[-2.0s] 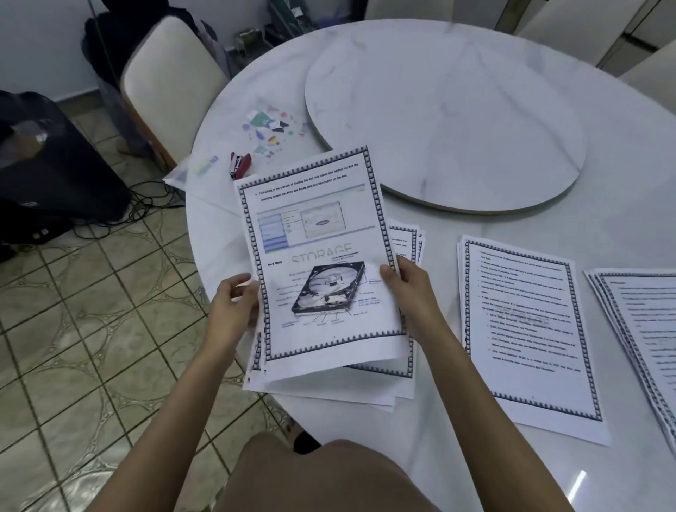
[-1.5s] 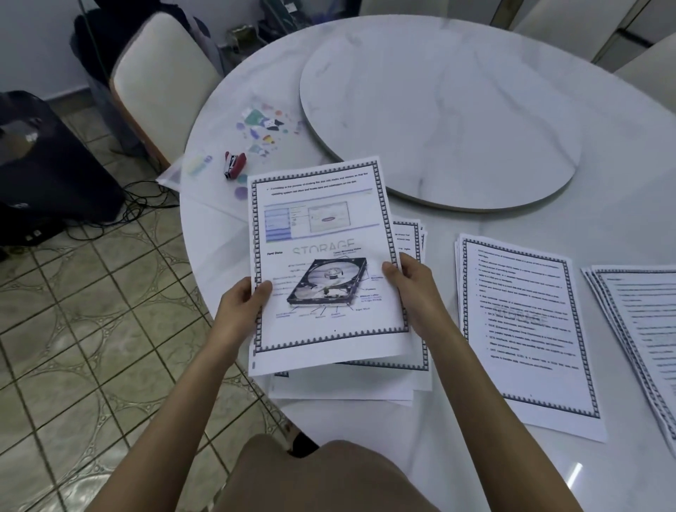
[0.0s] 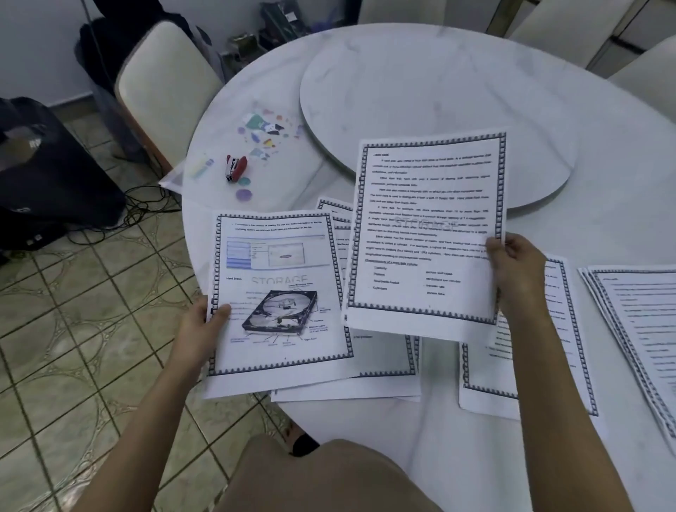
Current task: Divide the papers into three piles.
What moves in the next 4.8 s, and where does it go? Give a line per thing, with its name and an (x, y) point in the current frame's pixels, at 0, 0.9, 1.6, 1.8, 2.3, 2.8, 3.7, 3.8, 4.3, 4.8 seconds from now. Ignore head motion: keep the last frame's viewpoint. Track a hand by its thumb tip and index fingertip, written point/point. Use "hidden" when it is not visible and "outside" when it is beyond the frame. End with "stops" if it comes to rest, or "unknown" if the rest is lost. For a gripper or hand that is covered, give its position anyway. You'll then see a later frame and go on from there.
stack of printed papers: (278, 300) (292, 301) (224, 297) (227, 297) (213, 290) (224, 221) (328, 307) (334, 316) (292, 304) (245, 304)
printed sheet with two-column list: (427, 234) (291, 302) (223, 299) (226, 299) (210, 295) (223, 228) (331, 312) (337, 322) (295, 310) (245, 311)
printed text sheet: (375, 354) (375, 354) (348, 306) (346, 303) (392, 266) (363, 289) (416, 363) hidden hidden hidden
printed sheet with table: hidden (410, 260) (410, 260) (410, 260) (410, 260) (410, 260) (410, 260) (410, 260) (410, 260) (357, 296)
left hand: (227, 302)/(229, 296) (237, 302)/(243, 295) (165, 304)/(167, 300) (167, 306)/(171, 302) (159, 291)/(166, 283) (210, 218)/(219, 203) (271, 307)/(274, 300) (277, 310)/(276, 301) (235, 297)/(240, 284) (185, 300)/(186, 286)
right hand: (486, 237)/(482, 236) (381, 280)/(378, 278) (395, 303)/(413, 293) (403, 300)/(405, 296) (452, 265)/(449, 261) (421, 285)/(417, 282) (400, 311)/(391, 311) (390, 316)/(383, 309) (396, 314)/(420, 307) (406, 309)/(413, 302)

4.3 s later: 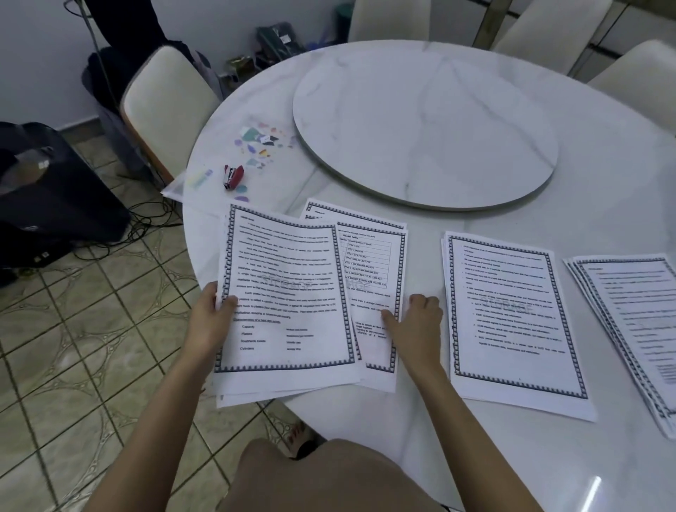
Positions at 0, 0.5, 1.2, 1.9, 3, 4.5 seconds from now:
stack of printed papers: (287, 299) (242, 300) (256, 315) (281, 333) (272, 335) (281, 330)
printed sheet with two-column list: (287, 299) (242, 300) (256, 315) hidden hidden hidden
printed sheet with table: (370, 296) (350, 292) (406, 232) (282, 332) (273, 335) hidden
printed sheet with bullet points: (354, 214) (354, 214) (354, 214) (354, 214) (342, 275) (270, 334)
left hand: (233, 293)/(237, 280) (186, 296)/(186, 285) (195, 320)/(196, 310) (221, 334)/(226, 327) (212, 330)/(217, 320) (229, 317)/(232, 308)
right hand: (388, 307)/(410, 300) (397, 302)/(404, 296) (473, 251)/(468, 248) (345, 310)/(340, 306) (375, 286)/(375, 284) (338, 307)/(332, 310)

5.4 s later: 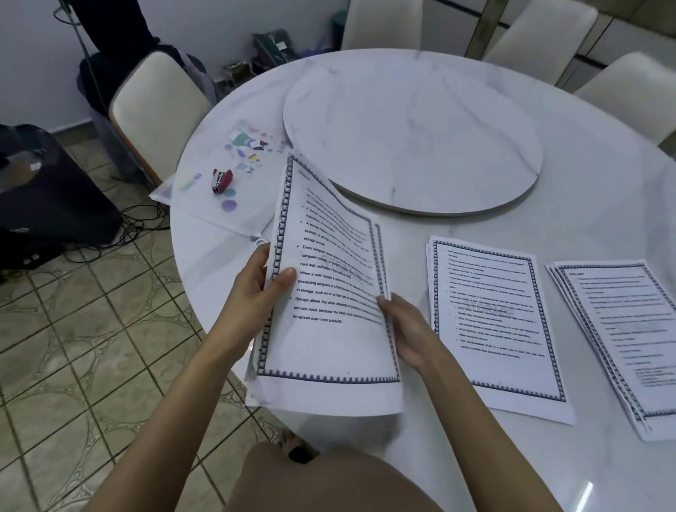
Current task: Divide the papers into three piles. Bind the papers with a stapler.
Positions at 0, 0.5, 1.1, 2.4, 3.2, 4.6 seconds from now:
stack of printed papers: (330, 296) (357, 200) (374, 221) (493, 319) (492, 316) (478, 234)
left hand: (296, 266)/(296, 244) (293, 237)/(292, 219) (318, 264)/(321, 251) (444, 311)/(439, 294) (442, 310)/(415, 290) (409, 220)/(408, 212)
right hand: (371, 298)/(362, 294) (428, 232)/(426, 229) (419, 273)/(416, 264) (549, 334)/(552, 325) (545, 323)/(537, 306) (536, 254)/(539, 249)

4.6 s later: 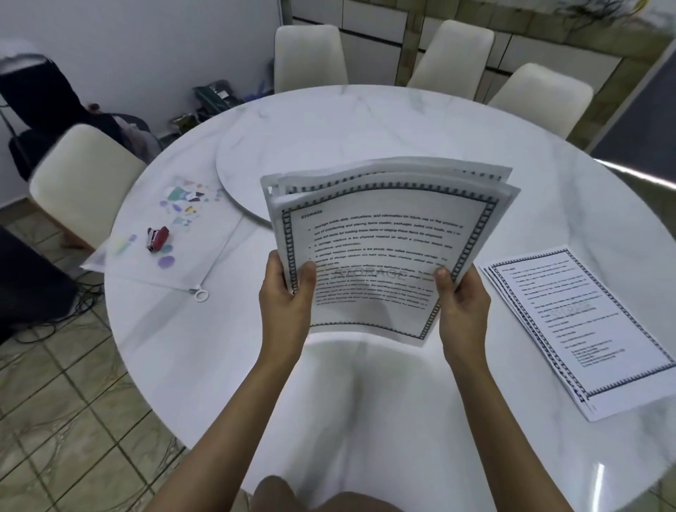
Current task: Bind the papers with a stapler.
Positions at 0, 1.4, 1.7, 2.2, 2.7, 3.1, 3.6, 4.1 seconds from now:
stack of printed papers: (378, 259) (375, 274) (375, 276) (377, 263) (370, 281) (369, 272) (361, 282) (358, 307)
left hand: (312, 257)/(307, 250) (312, 263)/(309, 254) (310, 268)/(308, 258) (309, 270)/(311, 263) (310, 297)/(310, 284) (303, 288)/(305, 279) (299, 316)/(304, 307) (301, 337)/(303, 345)
right hand: (438, 267)/(436, 263) (445, 264)/(438, 265) (438, 268)/(433, 265) (438, 273)/(435, 268) (421, 299)/(418, 288) (420, 293)/(417, 284) (412, 305)/(409, 294) (408, 314)/(402, 320)

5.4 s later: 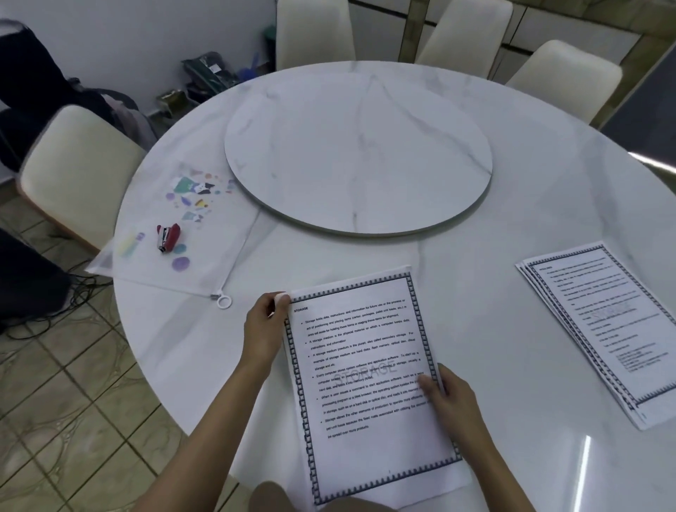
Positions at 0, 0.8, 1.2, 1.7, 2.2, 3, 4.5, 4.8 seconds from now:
stack of printed papers: (370, 385) (343, 374) (330, 370) (330, 364) (330, 364) (330, 364) (327, 374) (327, 374)
small red stapler: (168, 238) (168, 238) (168, 238) (168, 238) (168, 238) (165, 235) (313, 307) (313, 307)
left hand: (285, 294)/(293, 297) (265, 282)/(268, 286) (254, 282)/(253, 276) (209, 304)/(207, 287) (150, 305)/(156, 286) (89, 272)/(99, 255) (257, 289)/(252, 284) (260, 290)/(254, 281)
right hand: (419, 373)/(415, 378) (405, 316)/(397, 310) (340, 285)/(333, 280) (303, 282)/(298, 277) (226, 262)/(228, 256) (156, 228)/(177, 227) (304, 312)/(306, 292) (305, 311)/(306, 293)

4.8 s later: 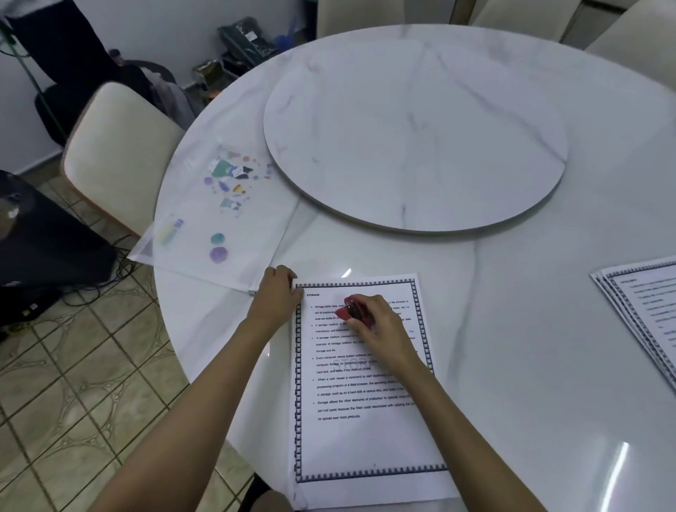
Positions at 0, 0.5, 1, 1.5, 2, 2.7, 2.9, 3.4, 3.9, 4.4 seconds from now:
small red stapler: (355, 311) (355, 311) (358, 304) (343, 290) (328, 276) (327, 281) (324, 281) stops
left hand: (298, 288)/(292, 277) (298, 285)/(292, 276) (297, 285)/(301, 283) (298, 284)/(301, 282) (301, 283)/(302, 282) (302, 282)/(305, 280) (301, 281)/(305, 279) (302, 281)/(308, 278) (302, 277)/(305, 276) (301, 279)/(302, 278)
right hand: (347, 316)/(348, 295) (348, 316)/(348, 294) (351, 311)/(348, 292) (342, 289)/(332, 285) (318, 287)/(311, 267) (315, 288)/(306, 268) (313, 287)/(303, 269) (313, 286)/(302, 270) (314, 288)/(308, 279) (310, 296)/(308, 281)

